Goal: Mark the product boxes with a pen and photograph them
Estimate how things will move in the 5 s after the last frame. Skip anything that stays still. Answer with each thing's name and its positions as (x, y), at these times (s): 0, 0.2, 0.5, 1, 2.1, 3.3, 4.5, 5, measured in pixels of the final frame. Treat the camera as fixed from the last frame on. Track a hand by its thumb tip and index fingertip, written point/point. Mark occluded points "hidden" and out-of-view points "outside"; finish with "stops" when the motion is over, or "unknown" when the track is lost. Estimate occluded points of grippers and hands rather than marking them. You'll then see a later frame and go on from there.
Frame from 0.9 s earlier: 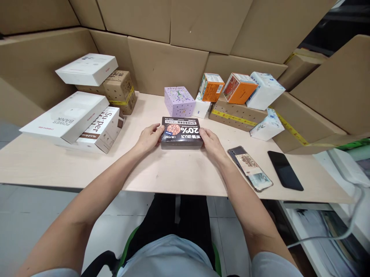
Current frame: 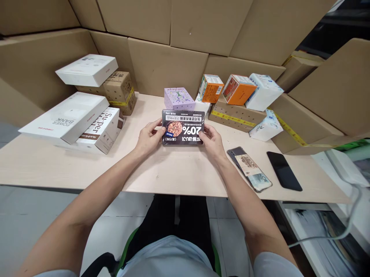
dark brown product box: (183, 128) (183, 128) (183, 128) (184, 130) (195, 144) (192, 141) stops
black pen: hidden hidden hidden (208, 139) (229, 121) (217, 130) (218, 129) (217, 132)
left hand: (166, 128)/(166, 119) (166, 129)/(166, 119) (166, 131)/(162, 121) (168, 132)/(159, 111) (175, 159)/(181, 146) (190, 157)/(196, 150) (189, 156)/(195, 150) (185, 154)/(190, 147)
right hand: (198, 132)/(199, 125) (199, 132)/(201, 125) (202, 134)/(203, 128) (210, 139)/(210, 138) (232, 116)/(227, 120) (202, 131)/(203, 137) (206, 127)/(207, 134) (211, 139)/(214, 143)

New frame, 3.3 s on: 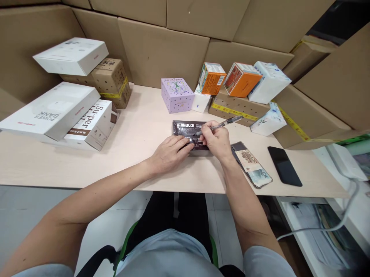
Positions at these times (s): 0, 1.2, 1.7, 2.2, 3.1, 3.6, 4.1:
dark brown product box: (191, 136) (191, 136) (191, 135) (191, 136) (189, 133) (171, 120) (168, 120)
black pen: (220, 125) (222, 125) (217, 127) (206, 136) stops
phone in patterned case: (251, 164) (251, 164) (251, 164) (251, 164) (249, 129) (190, 131) (190, 135)
left hand: (188, 153)/(194, 146) (188, 153)/(193, 145) (183, 150)/(188, 143) (182, 149)/(188, 142) (181, 144)/(186, 137) (175, 142)/(178, 140) (176, 143)/(175, 145)
right hand: (201, 125)/(203, 132) (206, 121)/(207, 129) (210, 134)/(214, 138) (227, 136)/(232, 137) (264, 119)/(234, 116) (205, 122)/(184, 123) (201, 125)/(183, 126)

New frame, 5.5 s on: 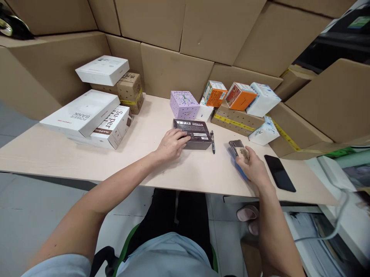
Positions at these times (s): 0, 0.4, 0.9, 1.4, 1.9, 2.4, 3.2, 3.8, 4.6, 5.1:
dark brown product box: (193, 134) (191, 135) (185, 138) (191, 88) (190, 91) stops
white power bank box: (82, 112) (82, 112) (82, 112) (82, 112) (82, 112) (174, 131) (201, 144) (199, 144) (197, 140) (203, 135)
black pen: (213, 142) (213, 142) (213, 142) (213, 142) (213, 142) (213, 142) (221, 136) (222, 126) (220, 128) (235, 133)
phone in patterned case: (240, 156) (250, 165) stops
left hand: (185, 143)/(190, 138) (177, 141)/(185, 137) (167, 136)/(174, 137) (154, 121)/(155, 110) (98, 121)/(69, 104) (167, 149)/(159, 130) (201, 165)/(208, 160) (199, 166)/(207, 160) (195, 144)/(188, 141) (181, 141)/(191, 132)
right hand: (237, 156)/(243, 147) (215, 160)/(225, 136) (190, 155)/(196, 132) (189, 103)/(205, 89) (195, 120)/(199, 113) (222, 127)/(220, 126) (213, 141)/(214, 144) (214, 129)/(215, 135) (204, 134)/(208, 141) (221, 122)/(219, 135)

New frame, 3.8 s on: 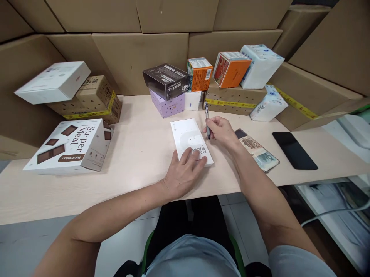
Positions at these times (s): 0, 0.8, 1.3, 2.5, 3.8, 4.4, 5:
white power bank box: (191, 142) (189, 139) (194, 132) (190, 128) (192, 141) stops
black pen: (208, 121) (207, 124) (226, 129) (228, 124) (220, 118) (214, 119) (213, 119)
left hand: (196, 168)/(204, 159) (185, 145)/(179, 141) (169, 146)/(178, 131) (165, 127)/(162, 125) (191, 154)/(196, 144) (189, 152)/(196, 143) (188, 153)/(196, 144)
right hand: (206, 120)/(208, 127) (194, 129)/(201, 135) (210, 110)/(212, 125) (213, 115)/(214, 119) (201, 121)/(203, 124) (199, 124)/(199, 129) (197, 124)/(198, 130)

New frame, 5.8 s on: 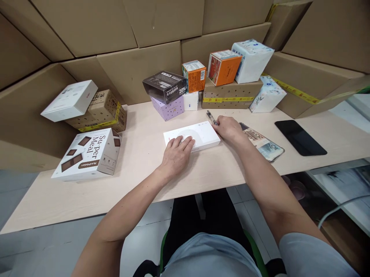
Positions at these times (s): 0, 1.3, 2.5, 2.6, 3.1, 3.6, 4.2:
white power bank box: (192, 138) (190, 137) (175, 136) (175, 136) (183, 136) (191, 137) (183, 142)
phone in patterned case: (262, 143) (216, 114) (200, 136) (200, 136) (209, 128) (238, 133) (250, 140)
left hand: (187, 150)/(194, 141) (187, 149)/(194, 139) (186, 150)/(186, 153) (186, 150)/(186, 153) (187, 149)/(191, 144) (185, 150)/(193, 141) (178, 149)/(180, 149)
right hand: (210, 126)/(216, 127) (229, 102)/(205, 107) (204, 125)/(188, 130) (205, 125)/(188, 129) (217, 116)/(197, 121) (234, 138)/(242, 125) (201, 157)/(193, 133)

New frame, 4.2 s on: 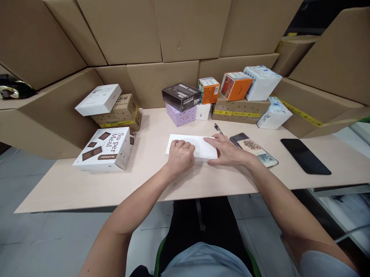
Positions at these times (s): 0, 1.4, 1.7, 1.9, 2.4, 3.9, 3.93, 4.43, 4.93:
white power bank box: (193, 147) (186, 86) stops
Super Meal box: (105, 149) (108, 147) (155, 143) (193, 145) (193, 143) (197, 134) (197, 134) (194, 135) (193, 134)
left hand: (188, 153)/(191, 153) (118, 136)/(105, 142) (161, 142)/(152, 135) (183, 137)/(175, 124) (174, 133)/(172, 146) (169, 130)/(169, 129) (170, 130)/(170, 129) (170, 131)/(168, 130) (174, 132)/(175, 133)
right hand: (209, 162)/(203, 139) (206, 132)/(204, 130) (201, 131)/(199, 133) (204, 128)/(206, 139) (208, 129)/(207, 140) (221, 118)/(215, 122) (220, 118)/(214, 124) (217, 120)/(213, 131) (211, 127)/(207, 124)

